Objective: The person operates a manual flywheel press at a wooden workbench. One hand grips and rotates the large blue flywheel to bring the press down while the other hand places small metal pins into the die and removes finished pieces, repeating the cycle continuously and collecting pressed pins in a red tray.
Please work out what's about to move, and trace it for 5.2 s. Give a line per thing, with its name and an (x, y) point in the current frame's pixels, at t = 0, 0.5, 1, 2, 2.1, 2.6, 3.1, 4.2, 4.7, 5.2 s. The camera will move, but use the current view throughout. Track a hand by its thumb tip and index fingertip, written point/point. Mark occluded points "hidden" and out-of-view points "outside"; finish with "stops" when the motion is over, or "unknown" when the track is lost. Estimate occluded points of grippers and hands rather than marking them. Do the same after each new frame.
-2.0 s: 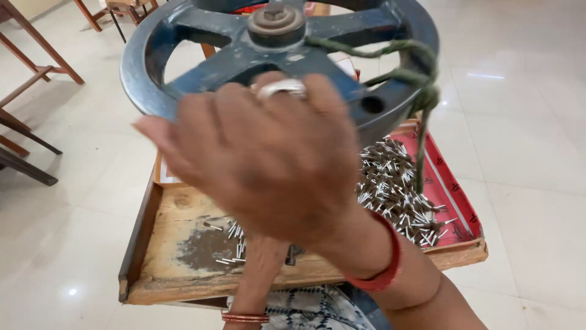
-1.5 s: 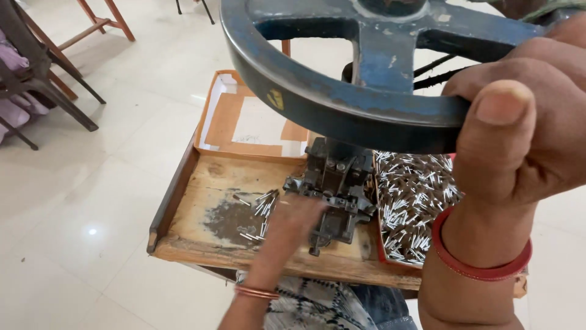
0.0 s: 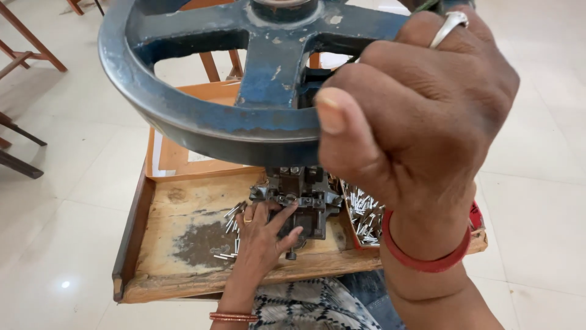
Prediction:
large blue flywheel: (282, 27) (267, 49) (253, 50) (284, 44) (291, 47) (289, 37) (264, 48) (338, 46) (324, 20) (282, 53)
left hand: (301, 233)/(294, 205) (303, 219)/(301, 210) (224, 217)/(221, 220) (305, 229)/(286, 203) (307, 236)/(295, 203) (304, 235)/(294, 205) (297, 224)/(287, 194) (295, 282)/(288, 271) unknown
right hand: (340, 97)/(342, 111) (325, 102)/(336, 117) (352, 109)/(340, 106) (333, 101)/(328, 102) (331, 94)/(328, 101) (363, 95)/(354, 96) (143, 134)/(222, 152) (341, 86)/(332, 78) (355, 70)/(350, 67) (351, 97)/(368, 112)

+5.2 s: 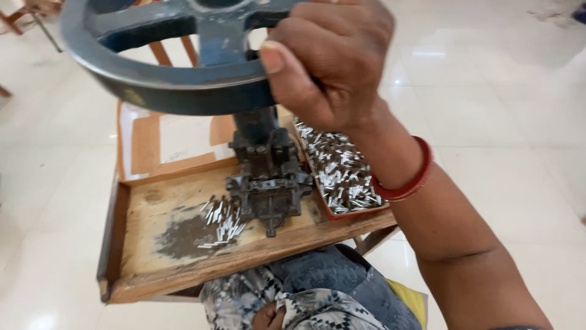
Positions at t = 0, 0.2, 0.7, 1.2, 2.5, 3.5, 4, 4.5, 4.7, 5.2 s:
large blue flywheel: (218, 18) (222, 38) (210, 32) (232, 35) (231, 34) (213, 47) (211, 42) (218, 35) (221, 31) (220, 26)
left hand: (284, 308)/(281, 313) (287, 300)/(282, 310) (203, 212)/(201, 214) (227, 212)/(224, 207) (274, 213)/(266, 195) (200, 227)/(196, 228) (258, 208)/(254, 200) (279, 211)/(259, 191) (280, 217)/(264, 196) (277, 209)/(270, 188)
right hand: (278, 49)/(301, 68) (300, 77)/(307, 80) (263, 115)/(277, 85) (274, 95)/(282, 88) (163, 104)/(236, 128) (286, 107)/(288, 98) (274, 109)/(282, 90) (275, 108)/(279, 85) (277, 99)/(282, 83) (165, 95)/(232, 122)

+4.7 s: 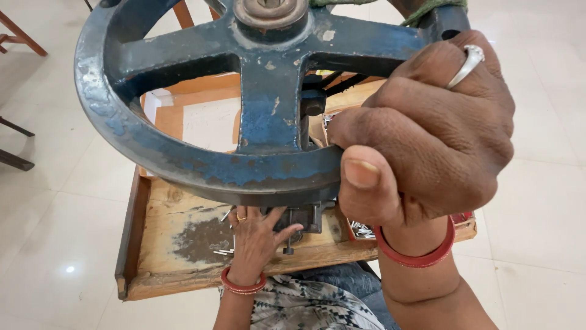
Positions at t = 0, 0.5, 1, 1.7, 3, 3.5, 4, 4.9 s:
large blue flywheel: (271, 50) (273, 46) (252, 56) (251, 53) (243, 42) (244, 58) (259, 50) (276, 40)
left hand: (300, 228)/(284, 204) (297, 220)/(291, 196) (314, 212)/(319, 197) (240, 220)/(236, 216) (292, 208)/(290, 195) (234, 222)/(227, 230) (240, 221)/(238, 215) (297, 228)/(286, 210)
right hand: (347, 155)/(340, 115) (194, 141)/(275, 167) (398, 136)/(353, 112) (332, 167)/(336, 120) (274, 146)/(302, 140) (377, 138)/(353, 117) (339, 148)/(335, 118) (302, 145)/(317, 135)

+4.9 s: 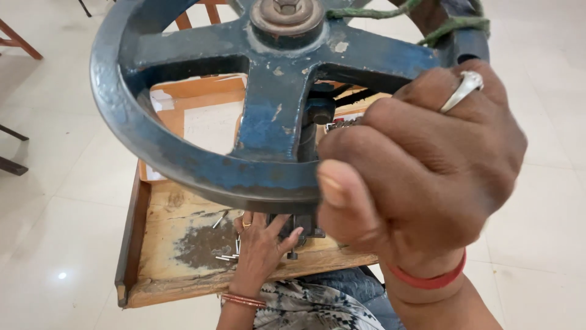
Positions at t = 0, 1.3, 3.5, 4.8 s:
large blue flywheel: (286, 55) (255, 65) hidden (274, 54)
left hand: (298, 234)/(287, 216) (235, 227)/(231, 220) (208, 235)/(203, 233) (297, 228)/(285, 206)
right hand: (311, 164)/(325, 150) (364, 173)/(346, 122) unknown

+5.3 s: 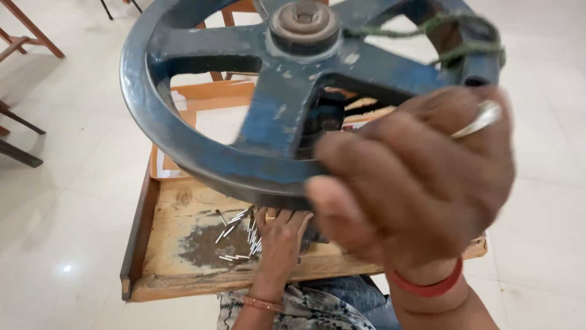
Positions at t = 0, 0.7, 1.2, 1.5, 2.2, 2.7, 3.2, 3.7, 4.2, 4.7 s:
large blue flywheel: (304, 57) (283, 53) (307, 39) (312, 39) (295, 57) (298, 57) (292, 42) (311, 36) stops
left hand: (303, 221)/(300, 203) (207, 235)/(204, 235) (297, 209)/(293, 195) (310, 227)/(291, 203) (305, 214)/(304, 196) (301, 231)/(298, 232) (259, 223)/(256, 216) (311, 223)/(290, 203) (307, 214)/(300, 193) (326, 211)/(332, 195)
right hand: (307, 169)/(333, 144) (366, 155)/(359, 133) (390, 160)/(374, 111) (390, 151)/(369, 106) (186, 158)/(245, 152) (386, 137)/(395, 129) (375, 148)/(356, 111) (384, 143)/(359, 106) (166, 113)/(236, 139) (387, 128)/(414, 109)

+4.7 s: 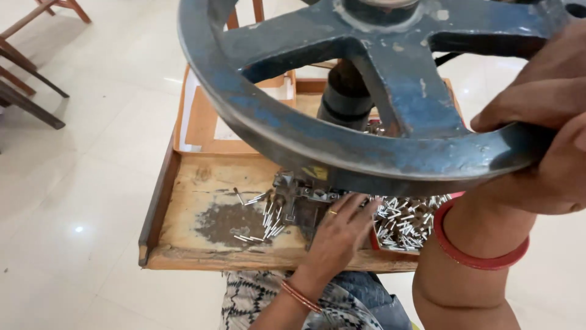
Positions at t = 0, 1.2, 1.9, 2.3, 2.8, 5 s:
large blue flywheel: (380, 40) (379, 53) (396, 43) (409, 36) (374, 37) (366, 40)
left hand: (353, 220)/(362, 205) (257, 212)/(253, 209) (331, 229)/(315, 204) (328, 221)/(324, 200) (344, 213)/(353, 200) (340, 219)/(350, 215)
right hand: (456, 148)/(484, 130) (475, 163)/(433, 123) (462, 166)/(434, 118) (299, 113)/(348, 147) (537, 125)/(476, 108) (469, 137)/(479, 121)

